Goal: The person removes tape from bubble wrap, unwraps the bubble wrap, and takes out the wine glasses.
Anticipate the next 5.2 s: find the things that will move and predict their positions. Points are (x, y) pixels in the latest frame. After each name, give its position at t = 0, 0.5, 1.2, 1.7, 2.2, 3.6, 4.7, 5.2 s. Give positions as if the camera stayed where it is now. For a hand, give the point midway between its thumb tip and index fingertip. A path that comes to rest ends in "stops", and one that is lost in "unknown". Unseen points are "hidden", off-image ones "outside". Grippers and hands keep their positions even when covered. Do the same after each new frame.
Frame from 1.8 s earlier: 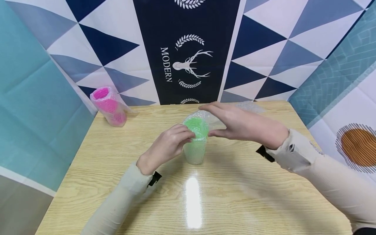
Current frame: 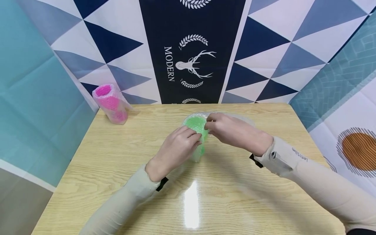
left hand: (207, 140) (204, 141) (199, 140) (196, 139) (191, 138) (195, 142) (192, 138) (188, 132)
right hand: (215, 132) (220, 131) (226, 126) (235, 120) (241, 115) (218, 136) (225, 126) (228, 120)

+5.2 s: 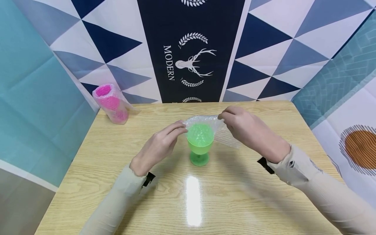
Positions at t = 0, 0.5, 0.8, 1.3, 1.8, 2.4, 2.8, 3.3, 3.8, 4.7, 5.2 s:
clear bubble wrap sheet: (213, 128) (213, 125) (212, 124) (214, 120) (215, 119) (212, 118) (210, 122) (218, 120) (229, 128) (236, 138) (234, 138)
left hand: (188, 132) (186, 126) (187, 124) (181, 124) (178, 124) (174, 122) (168, 115) (166, 102) (173, 116) (194, 141) (197, 146)
right hand: (229, 119) (229, 113) (228, 111) (256, 96) (268, 112) (256, 123) (261, 116) (271, 110) (276, 116) (290, 130) (269, 127)

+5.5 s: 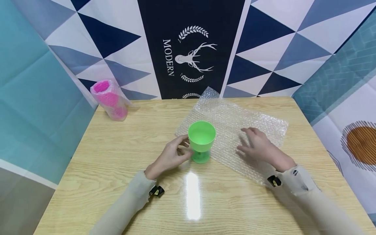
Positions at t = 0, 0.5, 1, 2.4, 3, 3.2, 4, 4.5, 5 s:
green plastic wine glass: (201, 140) (202, 140) (202, 141) (178, 140) (164, 131) (162, 128) (161, 125) (159, 122) (155, 118)
clear bubble wrap sheet: (234, 134) (236, 135) (236, 136) (239, 135) (236, 136) (234, 136) (232, 143) stops
left hand: (199, 145) (204, 149) (208, 152) (188, 150) (173, 142) (171, 139) (170, 136) (170, 133) (168, 128)
right hand: (246, 137) (249, 150) (252, 151) (252, 151) (252, 152) (252, 153) (259, 148) (255, 145) (255, 145)

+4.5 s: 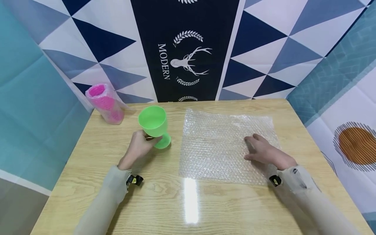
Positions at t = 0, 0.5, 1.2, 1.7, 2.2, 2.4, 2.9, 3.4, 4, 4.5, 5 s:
green plastic wine glass: (154, 125) (151, 121) (154, 119) (156, 117) (156, 115) (155, 115) (150, 112) (149, 110) (146, 108) (148, 106) (149, 104)
left hand: (166, 136) (164, 131) (166, 129) (168, 127) (168, 127) (168, 126) (164, 122) (163, 121) (160, 119) (159, 117) (159, 115)

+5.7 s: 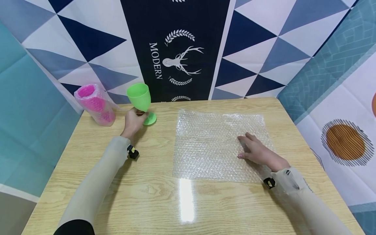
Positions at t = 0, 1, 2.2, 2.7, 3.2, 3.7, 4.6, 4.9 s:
green plastic wine glass: (140, 102) (141, 94) (149, 96) stops
left hand: (152, 112) (152, 105) (159, 105) stops

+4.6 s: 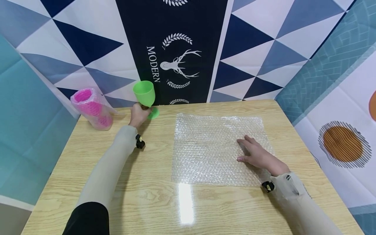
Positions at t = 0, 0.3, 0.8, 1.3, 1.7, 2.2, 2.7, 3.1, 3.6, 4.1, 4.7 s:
left hand: (157, 108) (156, 107) (153, 111) (162, 129) (172, 145) (180, 159) (181, 164) (180, 163) (180, 162) (182, 161) (185, 157)

